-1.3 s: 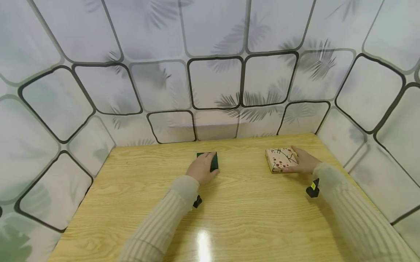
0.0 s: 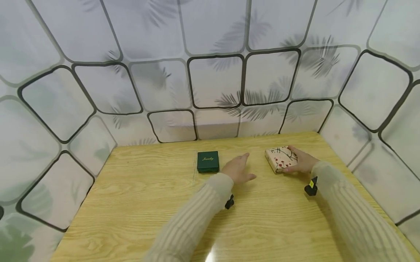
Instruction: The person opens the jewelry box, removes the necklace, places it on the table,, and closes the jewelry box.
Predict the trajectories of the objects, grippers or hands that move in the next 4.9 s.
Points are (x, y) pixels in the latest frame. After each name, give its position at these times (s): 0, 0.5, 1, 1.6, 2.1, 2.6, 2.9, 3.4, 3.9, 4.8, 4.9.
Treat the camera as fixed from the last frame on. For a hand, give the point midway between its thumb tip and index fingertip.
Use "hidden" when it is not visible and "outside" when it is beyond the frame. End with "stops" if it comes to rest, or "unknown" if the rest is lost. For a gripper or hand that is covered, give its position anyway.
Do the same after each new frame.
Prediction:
pink floral box lid: (282, 157) (279, 157) (275, 157) (270, 158) (261, 160) (249, 166) (244, 171) (238, 181) (233, 187) (229, 194) (229, 195)
pink box base with black lining: (280, 171) (277, 171) (275, 170) (269, 171) (260, 174) hidden hidden hidden (236, 201) hidden hidden
left hand: (252, 164) (266, 168) (273, 174) (268, 173) (257, 175) (244, 179) (240, 184) (234, 194) (229, 198) stops
right hand: (285, 157) (282, 158) (279, 157) (274, 158) (264, 160) (252, 166) (249, 172) (244, 181) (240, 186) (233, 190) (233, 191)

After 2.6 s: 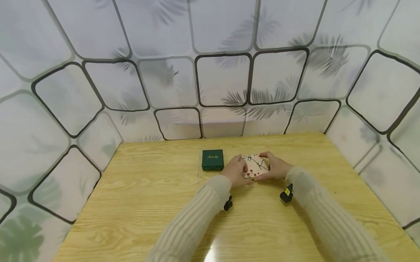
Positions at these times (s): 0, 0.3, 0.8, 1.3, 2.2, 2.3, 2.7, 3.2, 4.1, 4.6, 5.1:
pink floral box lid: (255, 165) (251, 170) (245, 179) (240, 184) (236, 191) (236, 192) (236, 192) (236, 192) (231, 190) stops
pink box base with black lining: hidden hidden hidden (240, 200) hidden hidden hidden hidden (234, 207) stops
left hand: (249, 178) (245, 183) (238, 192) (233, 196) (234, 194) (234, 194) (235, 195) (235, 195) (228, 191) (231, 190) (232, 188)
right hand: (257, 165) (254, 171) (249, 180) (245, 185) (238, 188) (237, 189) (237, 190) (237, 190) (236, 189) stops

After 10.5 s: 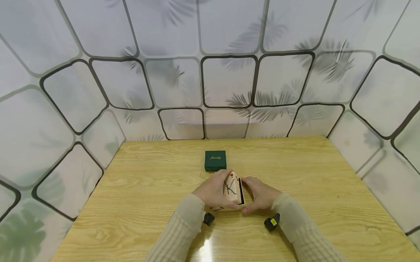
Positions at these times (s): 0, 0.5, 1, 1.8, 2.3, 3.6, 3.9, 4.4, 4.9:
pink floral box lid: (232, 187) (232, 188) (233, 188) (232, 188) (232, 186) (237, 184) (237, 185) (248, 174) (265, 162)
left hand: (235, 186) (235, 187) (236, 187) (233, 188) (228, 187) (230, 184) (231, 185) (227, 183) (225, 189)
right hand: (240, 193) (239, 191) (237, 187) (238, 186) (242, 183) (241, 184) (241, 184) (253, 174) (270, 164)

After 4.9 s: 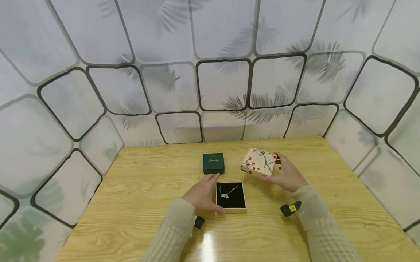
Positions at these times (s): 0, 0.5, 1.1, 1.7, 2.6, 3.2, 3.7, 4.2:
pink floral box lid: (259, 162) (271, 155) (279, 160) (279, 161) (276, 163) stops
right hand: (267, 164) (278, 159) (285, 164) (285, 166) (279, 152) (249, 162) (235, 181) (227, 187)

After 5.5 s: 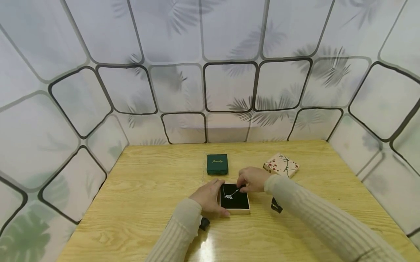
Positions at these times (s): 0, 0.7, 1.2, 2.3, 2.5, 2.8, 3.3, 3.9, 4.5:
silver pendant necklace: (230, 195) (230, 195) (230, 194) (233, 183) (233, 181) (234, 178) (234, 176) (238, 172) (241, 170)
right hand: (239, 191) (238, 191) (237, 189) (236, 179) (238, 177) (238, 175) (239, 172) (243, 168) (247, 165)

